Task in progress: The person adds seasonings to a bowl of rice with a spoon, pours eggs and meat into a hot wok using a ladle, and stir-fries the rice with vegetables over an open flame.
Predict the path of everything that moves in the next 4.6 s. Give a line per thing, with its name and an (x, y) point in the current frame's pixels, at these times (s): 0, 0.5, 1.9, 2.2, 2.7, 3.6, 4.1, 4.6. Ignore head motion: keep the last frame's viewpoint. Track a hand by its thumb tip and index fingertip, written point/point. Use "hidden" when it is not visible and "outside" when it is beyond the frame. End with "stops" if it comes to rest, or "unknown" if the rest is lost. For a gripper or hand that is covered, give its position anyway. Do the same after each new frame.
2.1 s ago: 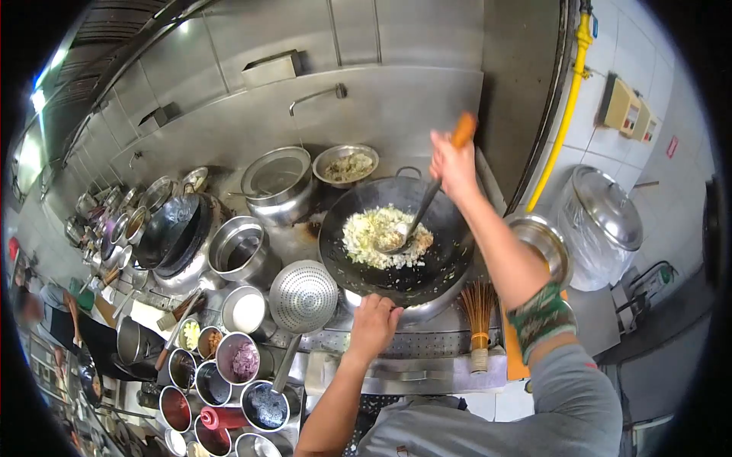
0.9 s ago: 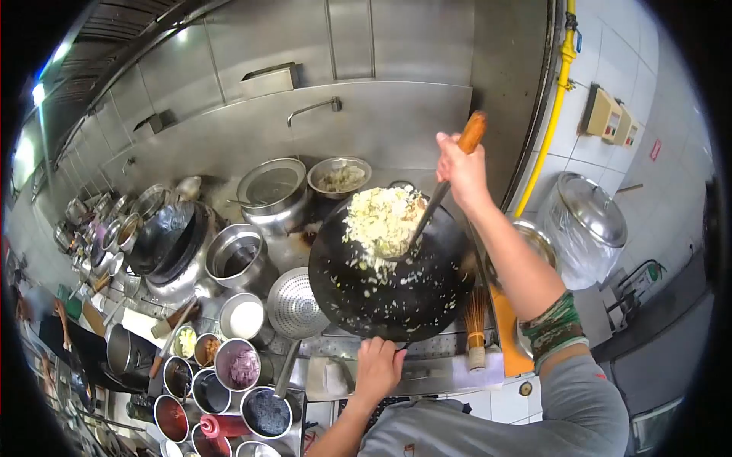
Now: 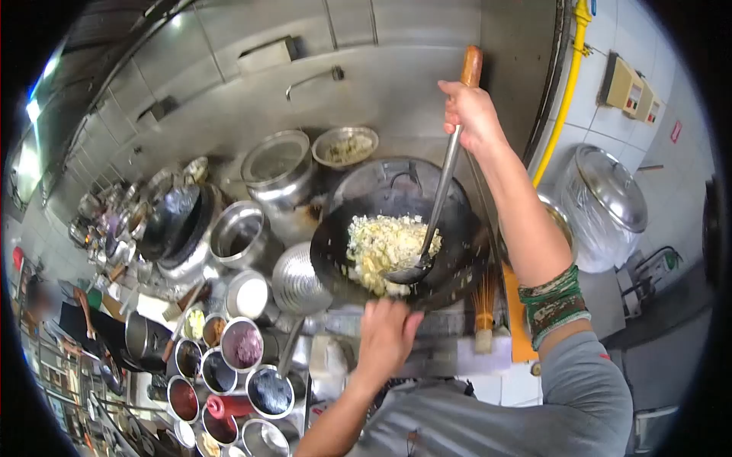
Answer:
black two-handled wok: (400, 249) (398, 236) (396, 222) stops
steel ladle with wooden handle: (444, 183) (428, 196) (411, 178) (390, 187) (451, 173) (508, 197) (408, 187) (430, 171)
red squeeze bottle: (230, 407) (230, 407) (228, 408) (226, 406) (223, 357) (328, 227) (210, 407) (234, 406)
left hand: (416, 309)/(406, 309) (406, 306)/(396, 303) (239, 401)/(220, 415) (225, 398)/(207, 411) (235, 363)/(201, 338) (341, 240)/(315, 222) (217, 400)/(192, 407) (382, 309)/(352, 283)
right hand: (438, 86)/(447, 98) (432, 110)/(438, 127) (403, 102)/(421, 120) (395, 121)/(408, 136) (466, 113)/(475, 124) (542, 144)/(544, 167) (441, 115)/(433, 113) (442, 112)/(436, 99)

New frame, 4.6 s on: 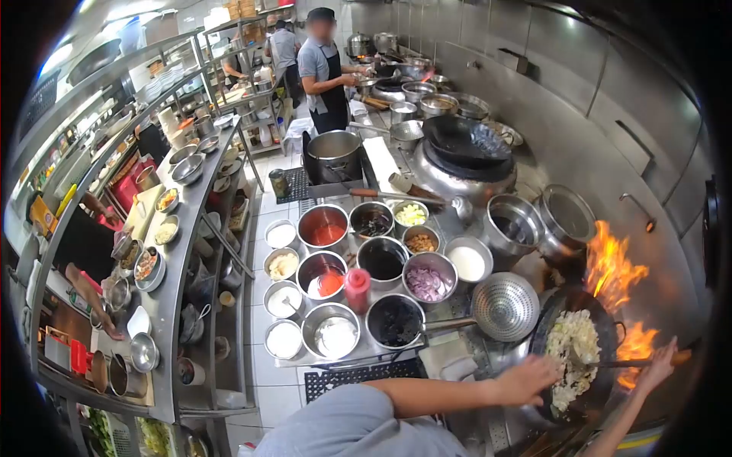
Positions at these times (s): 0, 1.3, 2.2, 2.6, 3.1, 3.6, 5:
black two-handled wok: (575, 354) (577, 353) (565, 369) (572, 362) (581, 357) (574, 368) (585, 358)
steel ladle with wooden handle: (627, 363) (649, 375) (643, 375) (640, 362) (638, 362) (637, 380) (632, 355)
left hand: (539, 393)/(558, 362) (545, 393)/(546, 387) (517, 414)/(518, 406) (523, 408)/(525, 401) (548, 393)/(556, 382) (557, 408)/(557, 402) (545, 403)/(550, 393)

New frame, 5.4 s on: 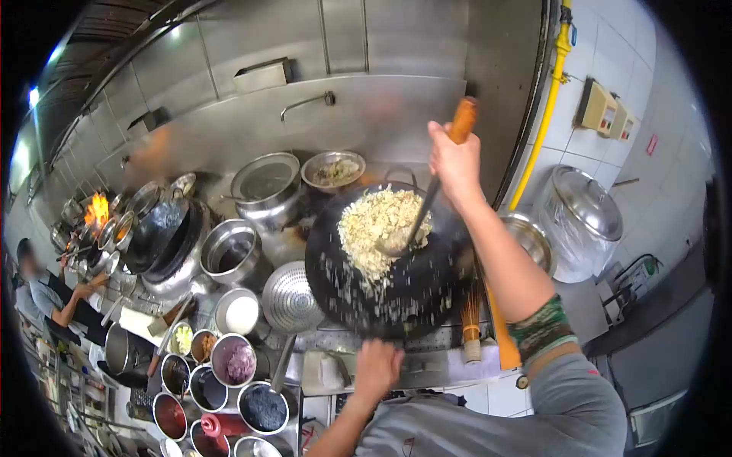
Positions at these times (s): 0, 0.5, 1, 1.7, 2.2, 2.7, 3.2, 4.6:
black two-handled wok: (389, 260) (386, 253) (390, 240) (387, 266) (383, 241) (385, 241) (385, 241) (386, 268)
steel ladle with wooden handle: (429, 197) (423, 193) (413, 185) (431, 202) (431, 189) (409, 192) (431, 263) (451, 265)
folded grey-white cloth: (331, 371) (331, 371) (331, 371) (331, 371) (331, 371) (327, 368) (321, 375) (384, 357)
left hand: (404, 353)/(396, 351) (398, 330)/(391, 327) (395, 307)/(385, 290) (402, 324)/(395, 322) (394, 306)/(386, 305) (332, 367)/(309, 356) (309, 367)/(316, 362) (389, 342)/(390, 336)
right hand: (429, 126)/(439, 142) (429, 118)/(442, 136) (428, 127)/(435, 141) (437, 125)/(442, 143) (441, 114)/(452, 130) (415, 132)/(425, 147) (472, 280)/(458, 273) (509, 297)/(496, 276)

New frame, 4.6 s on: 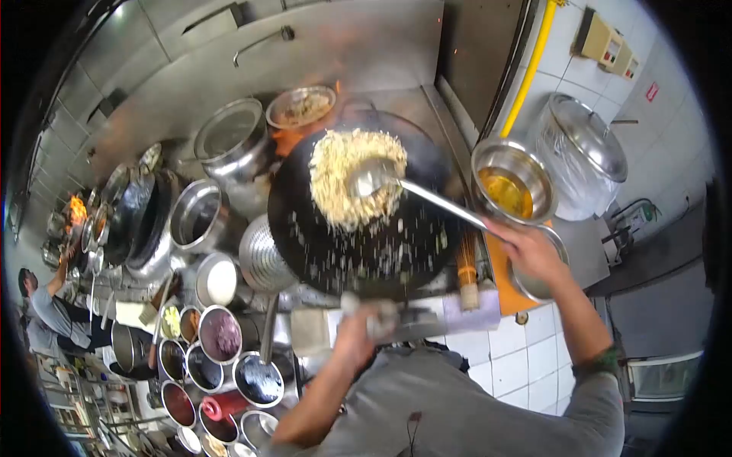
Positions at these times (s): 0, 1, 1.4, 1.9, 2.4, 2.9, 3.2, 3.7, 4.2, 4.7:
black two-handled wok: (364, 211) (359, 180) (359, 180) (359, 180) (371, 194) (360, 188) (361, 188) (359, 172) (370, 180) (356, 181)
steel ladle with wooden handle: (440, 202) (425, 186) (411, 184) (418, 196) (453, 217) (457, 205) (445, 180) (427, 192) (441, 195) (482, 148)
folded grey-white cloth: (372, 316) (326, 298) (432, 296) (346, 266) (376, 276) (370, 265) (364, 280) (367, 256) (377, 272) (388, 300)
left hand: (376, 298)/(377, 290) (338, 302)/(331, 284) (431, 310)/(429, 289) (325, 248)/(347, 250) (372, 256)/(378, 255) (367, 251)/(373, 251) (365, 264)/(370, 260) (363, 239)/(370, 240) (379, 269)/(381, 260) (399, 286)/(389, 271)
right hand: (510, 240)/(494, 215) (455, 220)/(450, 205) (444, 216)/(440, 198) (457, 224)/(448, 216) (522, 243)/(501, 219) (522, 236)/(503, 212) (498, 237)/(487, 206) (459, 220)/(449, 210) (507, 227)/(491, 204) (523, 206)/(510, 179)

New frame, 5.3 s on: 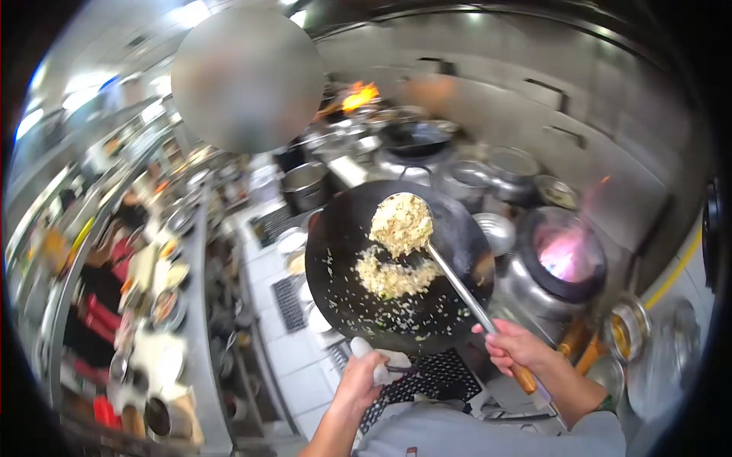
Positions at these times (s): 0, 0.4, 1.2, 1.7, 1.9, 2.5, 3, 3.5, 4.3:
black two-handled wok: (398, 265) (225, 354) (244, 428) outside outside outside outside (242, 422) (240, 431)
steel ladle with wooden handle: (460, 288) (298, 345) (195, 346) (197, 388) outside outside (236, 395) (188, 336) (188, 339)
folded grey-white cloth: (379, 362) (270, 425) outside outside outside outside outside (322, 450) outside
left hand: (385, 355)/(392, 345) (273, 416)/(274, 404) (332, 449)/(325, 442) outside outside outside outside (313, 451)/(310, 448) outside/(305, 456)
right hand: (495, 333)/(481, 329) (332, 345)/(319, 358) (227, 348)/(224, 343) (269, 364)/(254, 363) (317, 419)/(303, 420) (358, 446)/(353, 440) (277, 382)/(277, 379) (217, 333)/(217, 331) (219, 349)/(217, 343)

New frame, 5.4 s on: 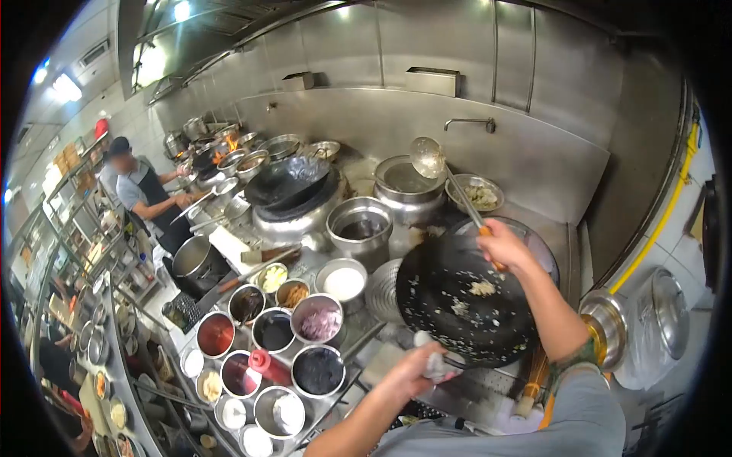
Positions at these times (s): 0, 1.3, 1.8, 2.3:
black two-handled wok: (469, 300) (451, 339) stops
folded grey-white cloth: (433, 359) (383, 382) stops

